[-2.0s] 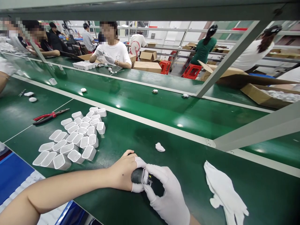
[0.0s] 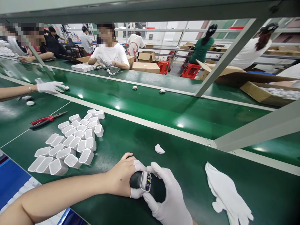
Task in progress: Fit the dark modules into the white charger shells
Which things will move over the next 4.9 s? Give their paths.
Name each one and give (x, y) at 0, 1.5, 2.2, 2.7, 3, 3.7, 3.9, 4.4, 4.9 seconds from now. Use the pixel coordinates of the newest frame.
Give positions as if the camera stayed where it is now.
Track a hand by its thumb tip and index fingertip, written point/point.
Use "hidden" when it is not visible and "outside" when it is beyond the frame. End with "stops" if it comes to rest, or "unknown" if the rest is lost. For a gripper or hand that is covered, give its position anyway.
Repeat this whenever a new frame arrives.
white charger shell: (145, 181) (141, 184) (143, 186) (145, 188) (143, 186) (144, 187) (143, 187) stops
dark module with white plug cap: (148, 182) hidden hidden (146, 190) hidden hidden hidden hidden hidden
left hand: (143, 192)/(147, 175) (140, 194)/(151, 180) (141, 197)/(148, 184) (142, 198)/(149, 184) (142, 199)/(151, 183) (142, 198)/(146, 186) (142, 199)/(147, 186) (142, 202)/(153, 185) (143, 201)/(148, 185)
right hand: (147, 187)/(153, 164) (146, 188)/(145, 194) (150, 186)/(146, 190) (154, 187)/(147, 189) (149, 190)/(146, 193) (151, 185)/(145, 185) (151, 183)/(145, 186) (150, 195)/(146, 202) (151, 191)/(149, 204)

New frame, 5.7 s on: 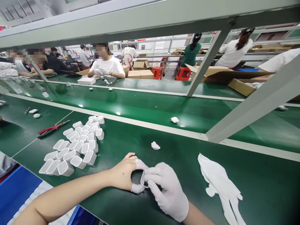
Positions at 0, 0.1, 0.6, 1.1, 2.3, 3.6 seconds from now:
white charger shell: (144, 179) (143, 179) (142, 179) (144, 172) (147, 176) (146, 163)
left hand: (143, 191)/(150, 177) (142, 190)/(150, 177) (142, 190)/(150, 177) (141, 180)/(146, 163) (149, 183)/(144, 170) (142, 172)/(145, 157)
right hand: (150, 176)/(145, 188) (149, 178)/(145, 187) (146, 179)/(147, 187) (147, 183)/(148, 162) (146, 166)/(152, 181) (146, 168)/(149, 154)

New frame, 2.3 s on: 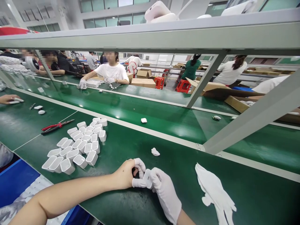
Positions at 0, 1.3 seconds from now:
white charger shell: (147, 179) (146, 167)
left hand: (149, 186)/(144, 173) (142, 175)/(145, 161)
right hand: (148, 169)/(151, 184) (147, 171)/(149, 159)

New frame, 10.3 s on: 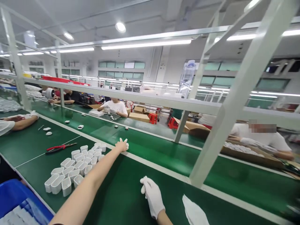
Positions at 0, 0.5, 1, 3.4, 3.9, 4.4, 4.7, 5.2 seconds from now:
dark module with white plug cap: (127, 146) (132, 143) hidden (144, 185) (145, 188) (142, 187) stops
left hand: (128, 148)/(127, 144) (135, 145)/(133, 141) (132, 182)/(133, 167) outside unknown

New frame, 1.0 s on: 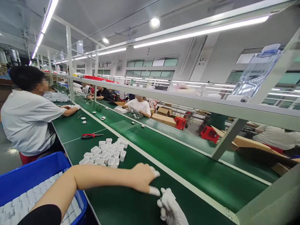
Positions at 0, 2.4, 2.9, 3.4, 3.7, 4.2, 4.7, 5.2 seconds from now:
left hand: (154, 192)/(156, 175) outside unknown

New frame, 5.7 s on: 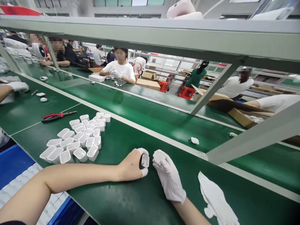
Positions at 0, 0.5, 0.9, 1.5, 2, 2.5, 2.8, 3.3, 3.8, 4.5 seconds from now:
white charger shell: (145, 161) (144, 167) stops
left hand: (144, 168)/(148, 158) (146, 176)/(148, 158) stops
right hand: (159, 157)/(158, 151) (144, 169)/(147, 156) (144, 170)/(147, 157) (146, 169)/(148, 156) (146, 168)/(148, 157) (147, 168)/(147, 158) (147, 169)/(147, 157) (150, 168)/(151, 157) (149, 169)/(149, 156) (147, 169)/(147, 158)

